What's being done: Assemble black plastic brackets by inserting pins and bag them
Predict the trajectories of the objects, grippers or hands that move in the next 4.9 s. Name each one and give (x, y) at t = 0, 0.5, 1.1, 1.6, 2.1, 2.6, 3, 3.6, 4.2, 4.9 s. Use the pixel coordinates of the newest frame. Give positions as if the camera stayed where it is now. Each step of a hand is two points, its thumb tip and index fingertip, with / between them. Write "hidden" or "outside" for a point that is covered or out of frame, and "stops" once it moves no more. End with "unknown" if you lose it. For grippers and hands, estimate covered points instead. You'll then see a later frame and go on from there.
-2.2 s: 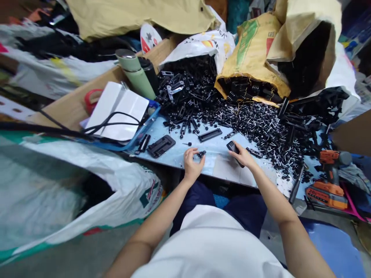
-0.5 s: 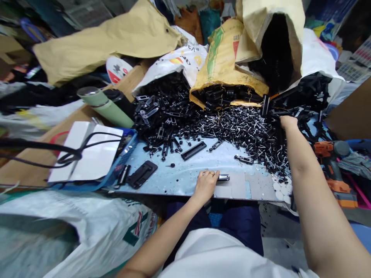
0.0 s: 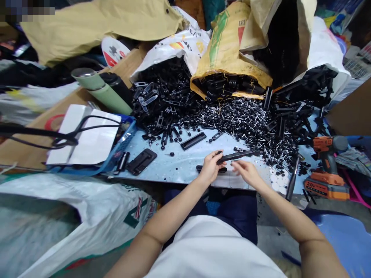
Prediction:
black plastic bracket body: (210, 169) (209, 169) (215, 163) (224, 164) (221, 162) (221, 162) (221, 163) (227, 217) (217, 162) (220, 143)
long black plastic arm: (235, 156) (232, 179) (236, 170) (243, 170) (243, 170) (239, 168) (243, 169) (248, 224) hidden hidden
left hand: (221, 153)/(224, 151) (226, 180)/(224, 168) (231, 166)/(231, 157) (226, 134)/(229, 134) (204, 158)/(203, 157) (207, 157)/(206, 156) (211, 165)/(214, 157) (221, 191)/(223, 198) (228, 167)/(224, 153) (174, 116)/(168, 112)
right hand: (234, 161)/(230, 161) (233, 182)/(234, 178) (237, 173)/(238, 169) (243, 138)/(241, 138) (245, 124)/(243, 124) (235, 157)/(234, 159) (232, 166)/(230, 163) (247, 206)/(244, 205) (244, 147)/(241, 143) (264, 101)/(273, 94)

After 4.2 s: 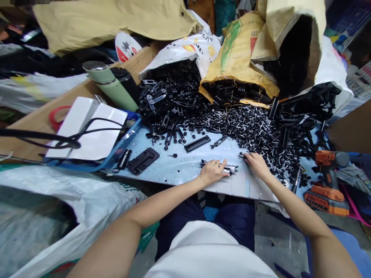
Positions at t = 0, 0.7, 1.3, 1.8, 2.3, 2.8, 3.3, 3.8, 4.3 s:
black plastic bracket body: (221, 167) (225, 150) stops
black plastic bracket body: (273, 109) (276, 105) (234, 171) (232, 169) (231, 168) (230, 168) (232, 177) (225, 174) (220, 174)
short black plastic link: hidden hidden hidden (214, 167) (222, 168) hidden hidden hidden hidden
long black plastic arm: hidden hidden hidden hidden hidden hidden hidden (302, 117) (239, 184)
left hand: (230, 173)/(227, 158) (181, 117)/(174, 113) (185, 132)/(187, 132) (215, 165)/(213, 162) (220, 172)/(224, 163) (223, 167)/(227, 159) (221, 176)/(231, 175) (221, 174)/(226, 171) (233, 181)/(232, 172)
right hand: (247, 153)/(245, 150) (270, 110)/(279, 104) (232, 176)/(236, 166) (226, 169)/(224, 162) (226, 173)/(224, 159) (225, 171)/(224, 156) (278, 126)/(281, 123) (289, 123)/(291, 122) (238, 187)/(243, 185)

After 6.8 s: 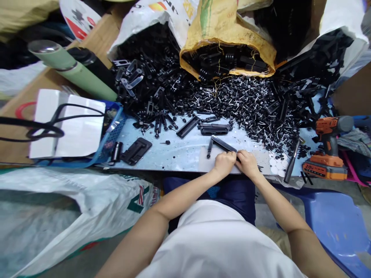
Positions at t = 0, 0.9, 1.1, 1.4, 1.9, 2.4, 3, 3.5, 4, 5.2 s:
black plastic bracket body: (214, 130) (214, 130) (205, 138) (216, 130) stops
black plastic bracket body: (224, 144) (228, 151) (228, 151) (228, 151) (230, 141) (229, 139) (228, 146) (227, 147) stops
short black plastic link: (210, 148) (210, 148) (210, 148) (210, 148) (216, 147) (217, 146) (216, 156) (216, 157) (217, 157) (214, 156)
long black plastic arm: (246, 164) (242, 161) (242, 161) (242, 161) (246, 149) (244, 149) (244, 154) (245, 154) (249, 153) (249, 153)
left hand: (229, 155)/(230, 157) (229, 137)/(227, 131) (231, 137)/(225, 133) (236, 130)/(233, 126) (219, 128)/(221, 129) (215, 133)/(216, 134) (217, 141)/(216, 143) (215, 144)/(217, 141) (210, 155)/(208, 144) (203, 166)/(204, 165)
right hand: (232, 158)/(233, 158) (240, 131)/(238, 129) (240, 127)/(236, 128) (243, 146)/(238, 143) (244, 139)/(242, 139) (241, 139)/(239, 140) (238, 146)/(238, 146) (241, 153)/(238, 147) (213, 155)/(208, 144) (221, 160)/(219, 159)

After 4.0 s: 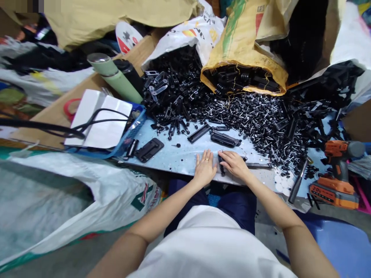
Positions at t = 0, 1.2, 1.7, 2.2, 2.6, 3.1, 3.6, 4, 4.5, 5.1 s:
black plastic bracket body: (233, 158) (230, 157) (230, 157) (231, 157) (230, 157) (237, 169) (228, 215) (223, 167) (223, 169) (224, 157)
long black plastic arm: (256, 165) (256, 165) (256, 165) (256, 165) (256, 165) (253, 174) (242, 218) (253, 165) (252, 168) (243, 163)
left hand: (215, 163)/(214, 152) (207, 172)/(208, 172) (212, 172)/(210, 171) (223, 162)/(220, 166) (222, 162)/(220, 166) (238, 166)/(229, 163) (218, 191)/(218, 199) (217, 159)/(208, 164) (220, 160)/(211, 164) (218, 160)/(223, 157)
right hand: (219, 163)/(215, 152) (225, 169)/(223, 168) (227, 178)/(228, 178) (221, 158)/(214, 151) (221, 160)/(216, 153) (251, 179)/(260, 177) (250, 214)/(244, 201) (221, 178)/(226, 160) (225, 176)/(222, 161) (291, 172)/(297, 170)

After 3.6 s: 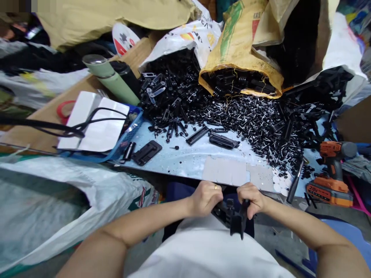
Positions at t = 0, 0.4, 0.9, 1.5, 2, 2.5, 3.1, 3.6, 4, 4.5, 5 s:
black plastic bracket body: (229, 215) (222, 169) (223, 170) (223, 159) (225, 159) (225, 159) (233, 210) (231, 164) (228, 144) (223, 145) (223, 145)
black plastic bracket body: hidden hidden hidden hidden hidden hidden hidden hidden hidden (234, 133) (227, 158)
long black plastic arm: (243, 218) (252, 166) (251, 169) (242, 164) (242, 164) (242, 164) (248, 214) hidden hidden hidden hidden
hammer with black grip: (296, 181) (296, 181) (296, 181) (297, 174) (274, 161) (298, 164) (300, 170) stops
left hand: (219, 192)/(219, 200) (217, 161)/(207, 166) (220, 161)/(210, 166) (217, 161)/(222, 158) (218, 162)/(225, 160) (226, 161)/(222, 157) (221, 188)/(221, 191) (233, 177)/(234, 161) (225, 140)/(223, 131) (185, 117)/(181, 117) (194, 141)/(192, 140)
right hand: (251, 214)/(244, 202) (221, 179)/(225, 161) (224, 178)/(222, 163) (288, 172)/(294, 169) (266, 181)/(267, 165) (293, 174)/(298, 166) (256, 208)/(250, 198) (233, 135)/(232, 130) (231, 91)/(234, 89) (234, 137)/(232, 135) (228, 163)/(226, 156)

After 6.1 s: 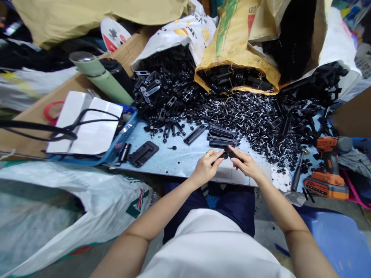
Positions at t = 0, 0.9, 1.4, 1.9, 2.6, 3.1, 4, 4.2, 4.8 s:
black plastic bracket body: (231, 154) (222, 160) (217, 164) (215, 164) (213, 164) (224, 159) (223, 159) (224, 158) (229, 159)
short black plastic link: (224, 154) hidden hidden hidden hidden (217, 165) (216, 165) (217, 165) hidden
long black plastic arm: hidden hidden hidden (238, 171) (237, 169) (240, 165) (243, 164) stops
left hand: (221, 158)/(226, 150) (221, 165)/(230, 159) (219, 165)/(225, 159) (232, 175)/(230, 163) (229, 173)/(227, 162) (235, 129)/(235, 127) (205, 152)/(210, 151) (207, 155)/(213, 154) (232, 168)/(230, 157)
right hand: (231, 159)/(225, 146) (284, 115)/(284, 110) (285, 113)/(282, 114) (234, 176)/(237, 171) (234, 169)/(235, 169) (239, 167)/(241, 164) (238, 151)/(236, 151) (238, 156)/(235, 156) (235, 161)/(233, 157)

